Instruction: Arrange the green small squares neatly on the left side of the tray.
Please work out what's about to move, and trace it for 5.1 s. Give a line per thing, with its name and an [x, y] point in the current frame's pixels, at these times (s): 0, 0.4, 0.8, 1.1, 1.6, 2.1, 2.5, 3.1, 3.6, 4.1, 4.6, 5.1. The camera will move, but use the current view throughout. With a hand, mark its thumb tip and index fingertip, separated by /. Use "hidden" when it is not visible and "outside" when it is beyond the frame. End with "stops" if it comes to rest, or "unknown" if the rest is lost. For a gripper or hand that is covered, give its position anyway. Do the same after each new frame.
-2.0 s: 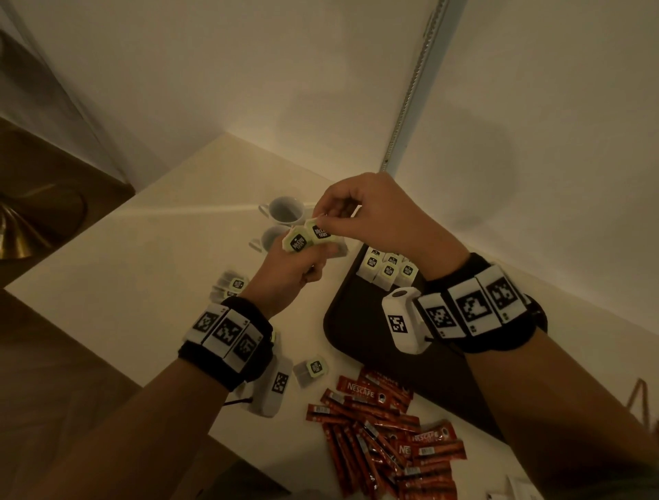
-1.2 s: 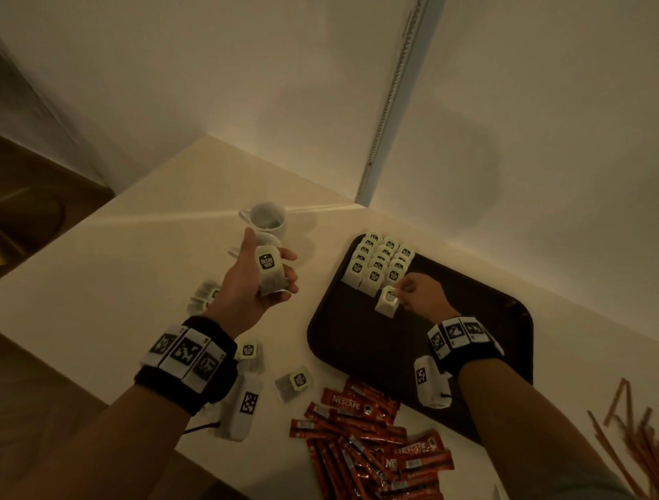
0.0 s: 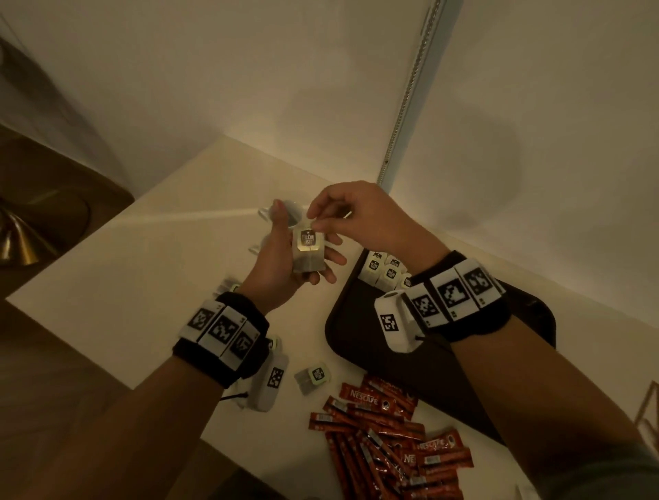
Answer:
green-tagged tea bag: [308, 247] [308, 244] [303, 241] [305, 237] [315, 212] [334, 210] [371, 275] stops
green-tagged tea bag: hidden hidden hidden [286, 245] [286, 224] [298, 232] [295, 234] [294, 230] [316, 202] [306, 212] [311, 211] [313, 208]
left hand: [277, 200]/[337, 240] [277, 200]/[333, 224] [278, 197]/[328, 211] [269, 197]/[323, 211] [332, 230]/[326, 215] [328, 221]/[328, 214] [297, 224]/[305, 216] [288, 224]/[302, 218] [325, 218]/[323, 200] [327, 212]/[329, 207] [323, 219]/[321, 207] [319, 226]/[327, 201]
right hand: [311, 225]/[310, 214] [303, 245]/[302, 221] [302, 245]/[298, 219] [298, 219]/[305, 211] [310, 189]/[316, 187] [334, 189]/[340, 189] [377, 264]/[375, 262] [374, 263]/[380, 263] [309, 181]/[308, 179] [292, 188]/[290, 187] [314, 184]/[316, 185] [317, 178]/[319, 180]

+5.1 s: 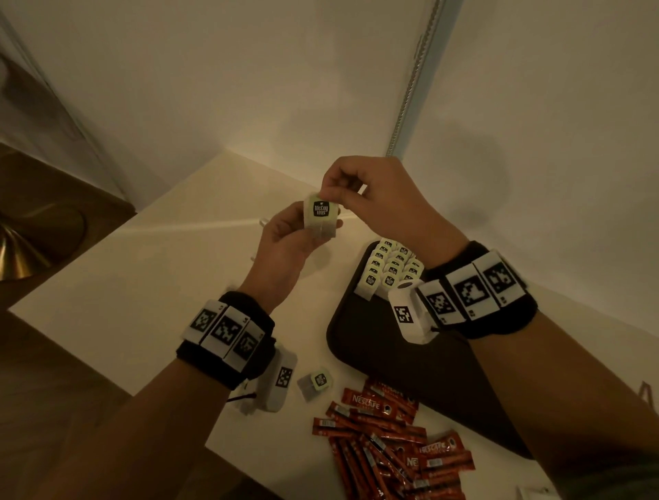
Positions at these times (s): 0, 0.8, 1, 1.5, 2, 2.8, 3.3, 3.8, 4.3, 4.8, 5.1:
green-tagged tea bag: [320, 214] [327, 222] [354, 248] [386, 300] [383, 294] stops
green-tagged tea bag: [315, 382] [315, 382] [315, 382] [315, 382] [315, 382] [309, 381] [295, 331] [303, 251] [319, 234] [321, 225] [341, 226]
green-tagged tea bag: [274, 352] [274, 352] [274, 352] [274, 352] [274, 352] [270, 357] [274, 316] [279, 259] [298, 247] [285, 226] [305, 238]
left hand: [323, 232]/[331, 208] [338, 235]/[347, 225] [323, 268]/[329, 247] [213, 360]/[228, 353] [188, 384]/[202, 375] [276, 351]/[259, 331] [284, 314]/[281, 323] [318, 263]/[313, 255] [338, 251]/[330, 242] [313, 207]/[318, 191] [340, 238]/[339, 233]
right hand: [322, 187]/[324, 189] [328, 199]/[325, 198] [363, 229]/[358, 230] [396, 291]/[397, 289] [390, 282]/[394, 280] [317, 366]/[311, 358] [298, 326]/[290, 317] [302, 239]/[300, 236] [299, 209]/[299, 209] [319, 200]/[320, 200] [344, 203]/[342, 202]

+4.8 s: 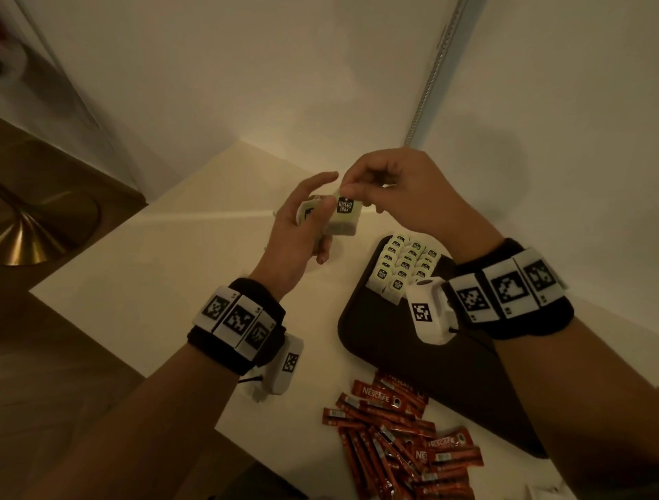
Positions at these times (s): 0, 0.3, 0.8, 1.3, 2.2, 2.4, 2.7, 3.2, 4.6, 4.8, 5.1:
green-tagged tea bag: [345, 213] [364, 215] [414, 306] [415, 296] hidden hidden hidden [414, 295] stops
green-tagged tea bag: [308, 213] [324, 227] [312, 251] [315, 245] [352, 221] [355, 224] [356, 224] [367, 233] [378, 284] stops
left hand: [336, 196]/[340, 181] [360, 229]/[359, 223] [315, 228]/[331, 239] [285, 207]/[335, 228] [367, 222]/[374, 216] [364, 235]/[376, 214] [368, 235]/[380, 218] [366, 251]/[378, 229] [247, 306]/[250, 273] [257, 307]/[261, 271] [252, 303]/[258, 280]
right hand: [342, 189]/[342, 189] [366, 193]/[364, 192] [421, 298]/[419, 295] [422, 287]/[423, 286] [335, 206]/[340, 203] [337, 207]/[343, 202] [341, 205]/[346, 202] [359, 214]/[366, 210] [347, 296]/[349, 295] [358, 323]/[356, 320] [374, 340]/[371, 337]

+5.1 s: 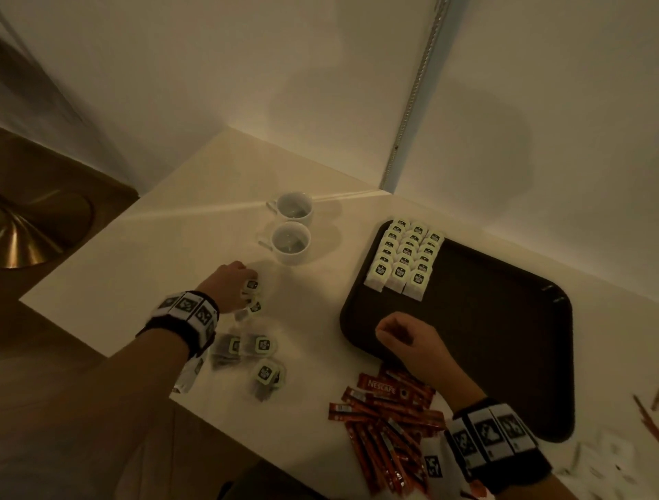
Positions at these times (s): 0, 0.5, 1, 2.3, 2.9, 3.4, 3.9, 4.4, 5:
green-tagged tea bag: [250, 286] [262, 267] [344, 247] [376, 191] [385, 200] [386, 203] [403, 299] [399, 284] [397, 284]
green-tagged tea bag: hidden hidden [334, 254] [334, 211] [348, 215] [351, 211] [319, 240] [319, 238] [351, 219]
left hand: [250, 300]/[255, 275] [252, 279]/[262, 261] [349, 265]/[343, 228] [370, 214]/[370, 202] [389, 226]/[386, 211] [388, 216]/[383, 215] [316, 226]/[332, 231] [297, 200]/[335, 226] [336, 178]/[378, 197]
right hand: [378, 334]/[375, 332] [357, 314]/[354, 310] [347, 239]/[340, 230] [375, 164]/[376, 166] [376, 168]/[375, 171] [382, 172]/[382, 174] [410, 289]/[406, 284] [406, 273]/[406, 271] [346, 201]/[346, 199]

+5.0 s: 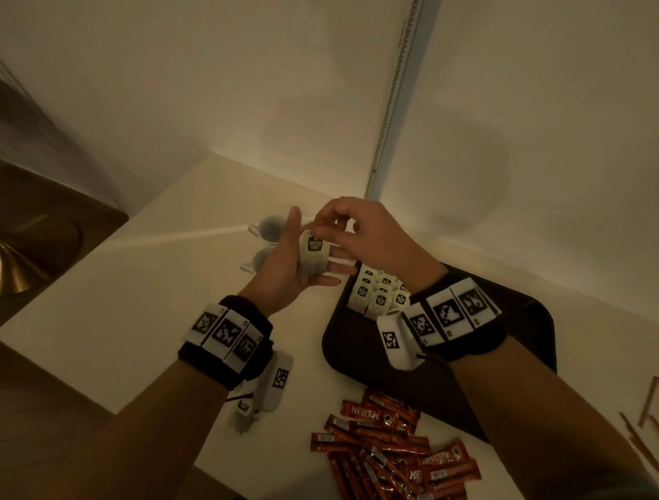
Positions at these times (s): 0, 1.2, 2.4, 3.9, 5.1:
green-tagged tea bag: [314, 250] [392, 322] [395, 316] stops
green-tagged tea bag: hidden [223, 323] [226, 321] [328, 235] [362, 271]
green-tagged tea bag: hidden hidden hidden [298, 239] [299, 278]
left hand: [301, 210]/[348, 224] [274, 344]/[272, 335] [240, 336]/[215, 312] [327, 246]/[322, 236] [304, 249]/[315, 256]
right hand: [314, 230]/[315, 228] [396, 307]/[396, 307] [273, 357]/[276, 350] [320, 215]/[319, 208] [369, 258]/[365, 257]

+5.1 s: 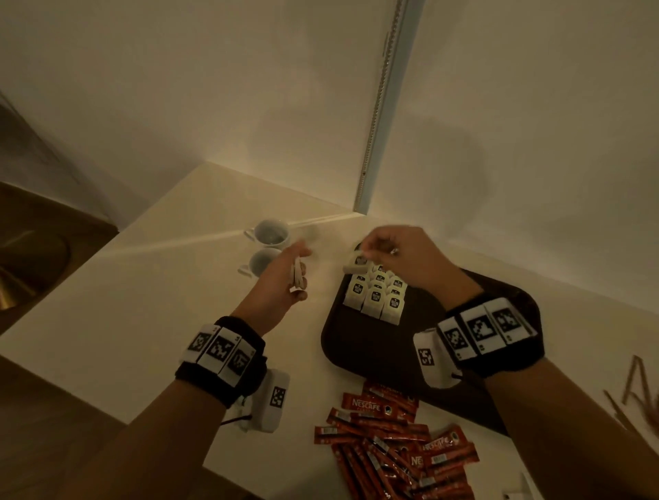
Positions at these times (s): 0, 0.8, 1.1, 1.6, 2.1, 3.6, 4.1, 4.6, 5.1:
green-tagged tea bag: [358, 264] [353, 304] stops
green-tagged tea bag: [299, 274] [290, 265] [299, 268] [324, 225] [333, 214] [377, 320] [372, 309] stops
green-tagged tea bag: hidden [277, 270] [286, 262] [304, 247] [309, 241] [305, 251] [308, 249] [326, 206] [340, 193]
left hand: [303, 246]/[313, 253] [276, 244]/[304, 254] [286, 241]/[310, 257] [341, 245]/[334, 233] [342, 236]/[347, 227] [307, 254]/[313, 247] [296, 239]/[315, 242] [335, 223]/[336, 209] [333, 212]/[334, 197]
right hand: [365, 253]/[361, 251] [360, 291]/[362, 291] [338, 257]/[339, 258] [319, 210]/[318, 211] [322, 194]/[321, 192] [381, 310]/[382, 307] [377, 295]/[380, 294] [335, 194]/[332, 189] [352, 173]/[347, 166]

